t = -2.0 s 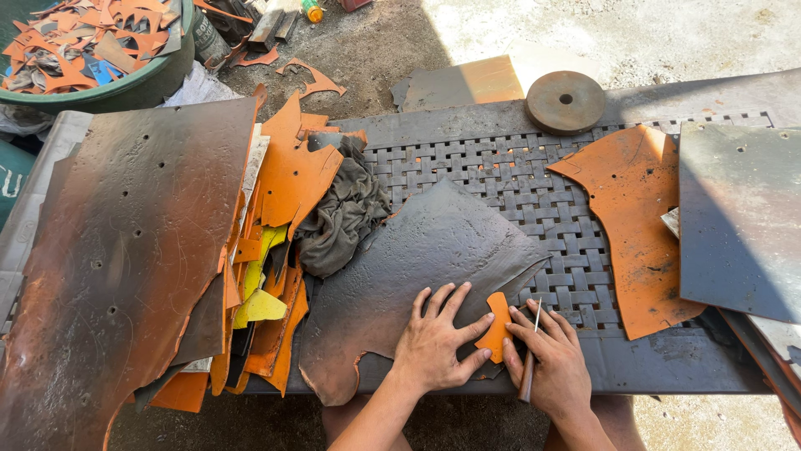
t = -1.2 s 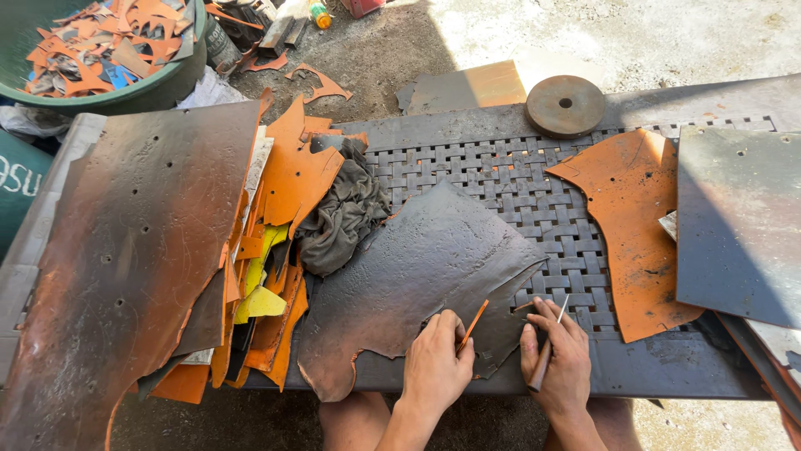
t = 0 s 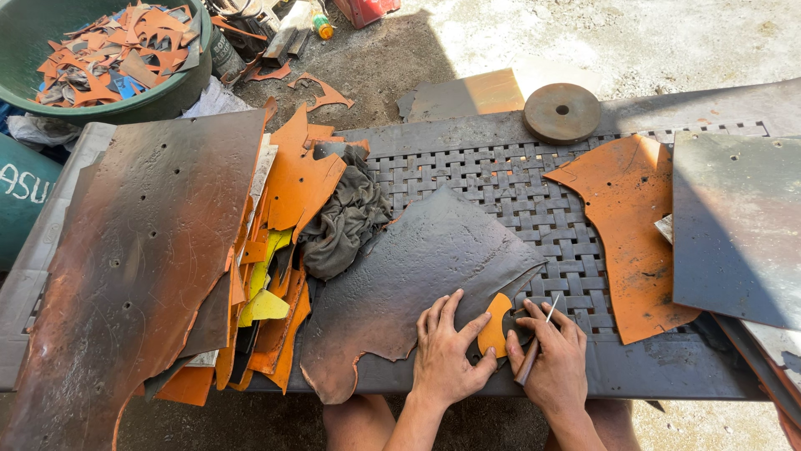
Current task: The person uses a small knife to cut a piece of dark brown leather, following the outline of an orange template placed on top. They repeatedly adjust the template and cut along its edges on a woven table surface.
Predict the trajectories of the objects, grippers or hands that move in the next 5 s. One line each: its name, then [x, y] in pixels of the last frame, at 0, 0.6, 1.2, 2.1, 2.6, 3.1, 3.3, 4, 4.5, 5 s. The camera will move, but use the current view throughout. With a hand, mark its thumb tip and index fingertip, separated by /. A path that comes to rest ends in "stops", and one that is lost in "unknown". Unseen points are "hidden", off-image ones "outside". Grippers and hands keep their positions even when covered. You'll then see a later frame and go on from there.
small curved orange template: [494, 326] [491, 326] [489, 328] [494, 329] [494, 329] [493, 325] [496, 324] [491, 320] [489, 310] [497, 322]
small wooden-handled knife: [536, 342] [536, 341] [535, 343] [540, 344] [542, 342] [539, 344] [563, 329] [542, 269] [542, 281] [574, 319]
left hand: [490, 354]/[486, 317] [490, 355]/[482, 318] [487, 355]/[479, 320] [480, 340]/[488, 322] [486, 345]/[488, 323] [487, 341]/[489, 320] [487, 337]/[487, 321] [488, 363]/[484, 362] [490, 355]/[482, 354] [476, 349]/[485, 321]
right hand: [510, 336]/[521, 322] [504, 335]/[521, 324] [504, 338]/[519, 327] [520, 338]/[523, 325] [527, 337]/[525, 324] [522, 335]/[524, 324] [545, 309]/[545, 296] [516, 262]/[515, 287] [518, 270]/[515, 291] [552, 298]/[540, 315]

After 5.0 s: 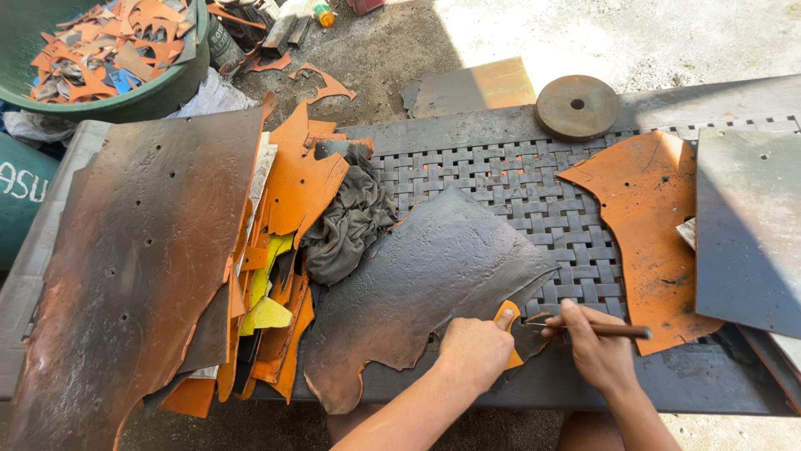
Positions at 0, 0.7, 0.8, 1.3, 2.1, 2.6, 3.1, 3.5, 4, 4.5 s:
small wooden-handled knife: [588, 328] [566, 313] [571, 328] [562, 333] [548, 319] [570, 318] [554, 325] stops
left hand: [487, 361]/[496, 331] [490, 350]/[497, 321] [491, 348]/[497, 319] [491, 351]/[496, 329] [483, 355]/[499, 327] [509, 374]/[494, 330] stops
right hand: [566, 307]/[552, 323] [541, 293]/[543, 311] [542, 304]/[540, 317] [537, 325]/[541, 315] [522, 318]/[534, 307] [535, 304]/[557, 304] [524, 314]/[541, 312] [524, 315]/[535, 312] [523, 316]/[537, 316] [523, 316]/[541, 320]

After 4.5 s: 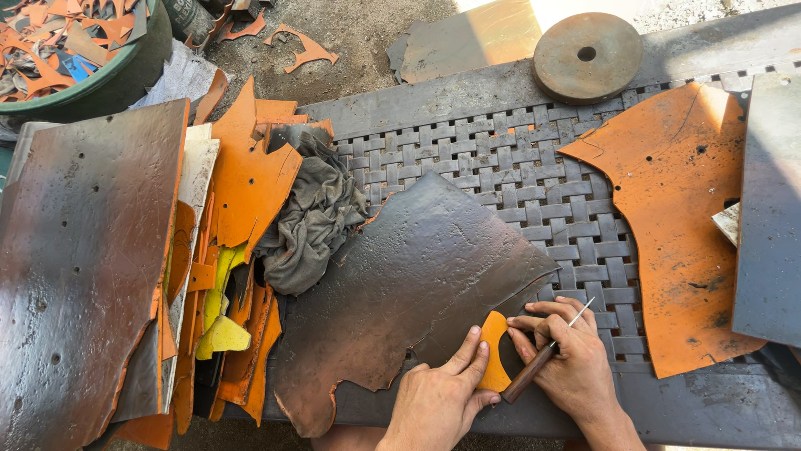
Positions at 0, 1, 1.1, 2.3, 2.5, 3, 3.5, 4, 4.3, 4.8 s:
small curved orange template: [493, 351] [500, 351] [501, 353] [493, 356] [494, 356] [492, 359] [489, 362] [487, 365] stops
small wooden-handled knife: [547, 351] [579, 325] [578, 320] [546, 384] [548, 400] [561, 436] [581, 428] [444, 352] [419, 359] [415, 337]
left hand: [498, 403]/[483, 349] [479, 371]/[477, 356] [478, 371]/[476, 352] [475, 378]/[473, 362] [473, 367]/[473, 361] [492, 367]/[496, 359] [497, 373]/[501, 362] [530, 390]/[523, 383] [531, 392]/[523, 386] [525, 390]/[515, 386]
right hand: [510, 337]/[530, 342] [541, 311]/[542, 322] [534, 308]/[540, 329] [503, 351]/[512, 365] [505, 369]/[529, 389] [524, 405]/[510, 412] [542, 388]/[541, 392] [419, 370]/[458, 377] [411, 387]/[442, 378] [409, 362]/[439, 354]

